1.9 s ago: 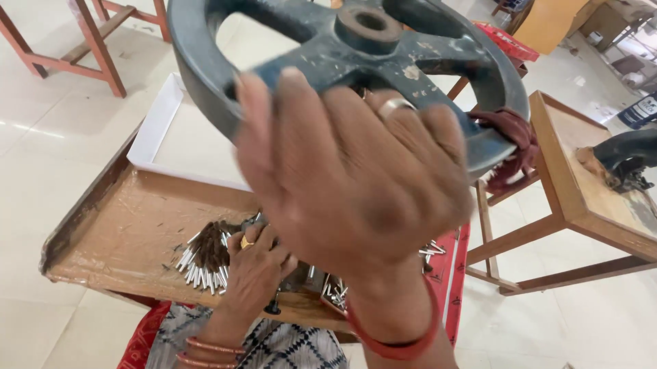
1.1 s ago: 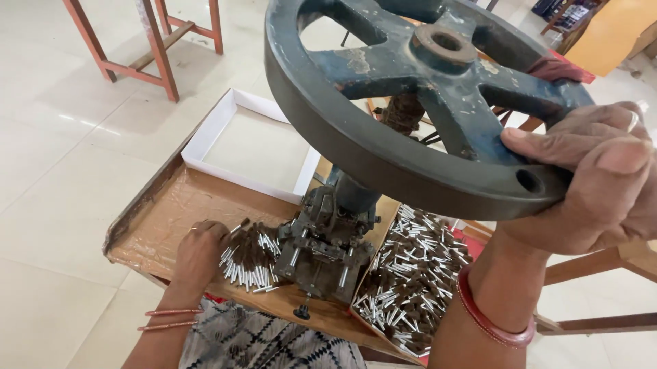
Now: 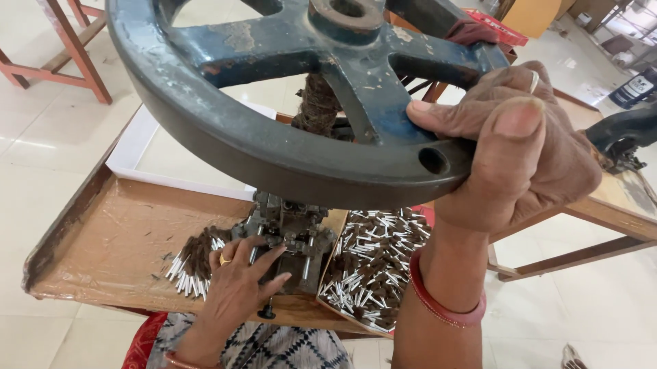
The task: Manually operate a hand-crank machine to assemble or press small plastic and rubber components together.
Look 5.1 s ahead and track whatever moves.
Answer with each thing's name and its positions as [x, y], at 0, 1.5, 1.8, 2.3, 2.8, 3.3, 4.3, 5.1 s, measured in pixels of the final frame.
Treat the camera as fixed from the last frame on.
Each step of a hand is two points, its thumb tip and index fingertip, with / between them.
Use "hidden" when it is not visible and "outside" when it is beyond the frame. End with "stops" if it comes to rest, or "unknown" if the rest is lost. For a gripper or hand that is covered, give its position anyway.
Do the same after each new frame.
large blue metal press handwheel: [343, 31] [345, 45] [343, 44] [356, 41] [335, 42] [333, 35] [347, 37] [361, 46]
left hand: [289, 278]/[281, 248] [281, 268]/[284, 247] [295, 263]/[286, 253] [281, 267]/[275, 258] [259, 268]/[251, 271] [159, 267]/[153, 264] [141, 271]/[136, 264] [302, 263]/[278, 242]
right hand: [527, 109]/[446, 110] [233, 89]/[272, 108] [510, 115]/[433, 127] [492, 118]/[418, 121] [501, 124]/[430, 119] [478, 91]/[449, 88] [441, 138]/[413, 125] [501, 128]/[426, 129]

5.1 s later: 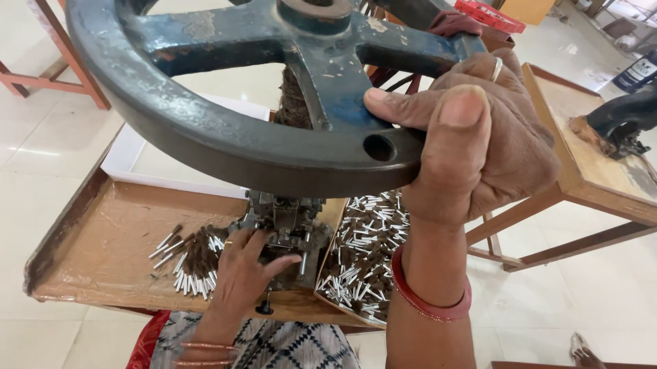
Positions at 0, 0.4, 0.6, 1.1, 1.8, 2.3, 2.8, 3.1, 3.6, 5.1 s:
large blue metal press handwheel: [313, 21] [300, 10] [286, 29] [319, 26] [289, 20] [304, 25] [312, 27] [280, 23] [291, 22] [235, 25]
left hand: [293, 257]/[269, 237] [285, 277]/[273, 242] [271, 272]/[276, 252] [343, 281]/[347, 258] [246, 261]/[243, 254] [289, 281]/[275, 244] [288, 273]/[280, 242] [284, 259]/[274, 248] [214, 238]/[205, 252] [277, 262]/[273, 243]
right hand: [460, 98]/[393, 107] [451, 91]/[383, 103] [112, 68]/[196, 132] [459, 89]/[404, 101] [462, 101]/[395, 98] [451, 100]/[394, 107] [444, 105]/[395, 138] [311, 130]/[299, 120] [470, 99]/[399, 89] [166, 128]/[192, 102]

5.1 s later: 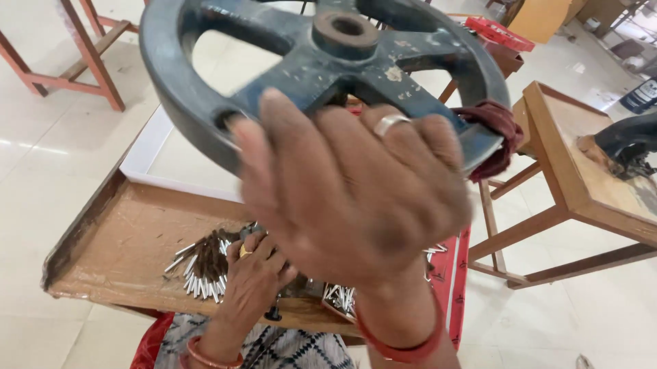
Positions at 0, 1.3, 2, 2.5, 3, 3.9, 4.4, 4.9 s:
large blue metal press handwheel: [344, 47] [381, 49] [386, 55] [372, 54] [381, 52] [386, 55] [371, 51] [381, 50]
left hand: [297, 266]/[295, 246] [303, 252]/[292, 246] [298, 265]/[292, 259] [334, 275]/[321, 270] [235, 260]/[231, 254] [305, 275]/[298, 247] [334, 267]/[345, 262] [176, 258]/[176, 256]
right hand: [277, 129]/[286, 108] [559, 124]/[479, 119] [289, 98]/[316, 118] [523, 118]/[457, 121] [550, 117]/[473, 113] [465, 115]/[408, 147] [533, 146]/[511, 112] [525, 136]/[484, 128]

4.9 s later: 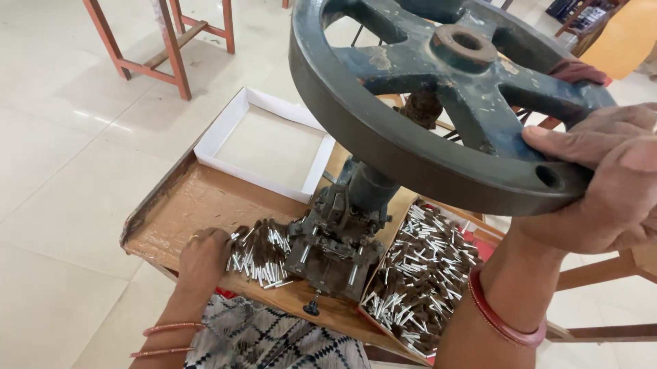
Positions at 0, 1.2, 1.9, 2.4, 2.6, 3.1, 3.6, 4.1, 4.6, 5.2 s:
large blue metal press handwheel: [460, 62] [486, 65] [452, 62] [444, 75] [466, 60] [488, 63] [480, 69] [453, 62] [457, 66] [485, 65]
left hand: [224, 243]/[225, 241] [342, 279]/[339, 250] [394, 297]/[393, 270] [221, 250]/[218, 246] [284, 244]/[280, 239] [350, 281]/[340, 242] [345, 265]/[347, 241] [365, 283]/[361, 272] [234, 242]/[229, 240] [347, 268]/[333, 236]
right hand: [612, 153]/[560, 143] [630, 135]/[536, 147] [635, 146]/[544, 143] [596, 150]/[553, 136] [623, 146]/[551, 130] [629, 147]/[548, 140] [425, 122]/[423, 143] [604, 144]/[547, 148] [620, 145]/[549, 148] [634, 152]/[544, 141]

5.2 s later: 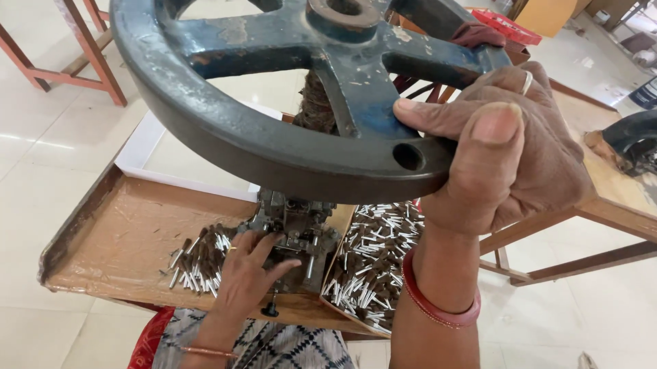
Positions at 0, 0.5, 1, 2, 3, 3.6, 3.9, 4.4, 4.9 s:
large blue metal press handwheel: [341, 29] [325, 39] [328, 25] [333, 26] [323, 15] [326, 24] [346, 35] [343, 31] [347, 49]
left hand: [296, 264]/[278, 233] [281, 264]/[288, 242] [324, 276]/[327, 260] [291, 248]/[278, 243] [293, 255]/[289, 242] [154, 262]/[148, 259] [201, 254]/[197, 247] [296, 263]/[282, 233] [295, 263]/[290, 246]
right hand: [499, 114]/[426, 110] [173, 71]/[231, 113] [511, 105]/[437, 109] [493, 103]/[427, 104] [399, 114]/[362, 114] [434, 132]/[428, 108] [514, 126]/[446, 120] [526, 109]/[445, 105] [260, 91]/[287, 134]

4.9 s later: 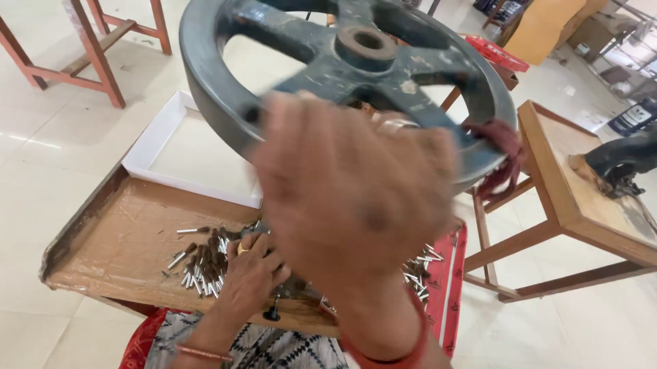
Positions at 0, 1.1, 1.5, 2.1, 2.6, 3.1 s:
large blue metal press handwheel: [363, 59] [352, 34] [360, 30] [337, 42] [369, 29] [368, 41]
small silver tube with brown tip: hidden [245, 243] [258, 246] [278, 249] [295, 252] hidden
left hand: [292, 265]/[287, 248] [234, 255]/[230, 248] [301, 264]/[279, 235] [285, 267]/[283, 255] [284, 262]/[284, 255] [359, 302]/[354, 264]
right hand: [282, 95]/[302, 136] [485, 130]/[465, 98] [546, 105]/[469, 110] [296, 106]/[308, 117] [565, 102]/[461, 113] [517, 99]/[437, 102]

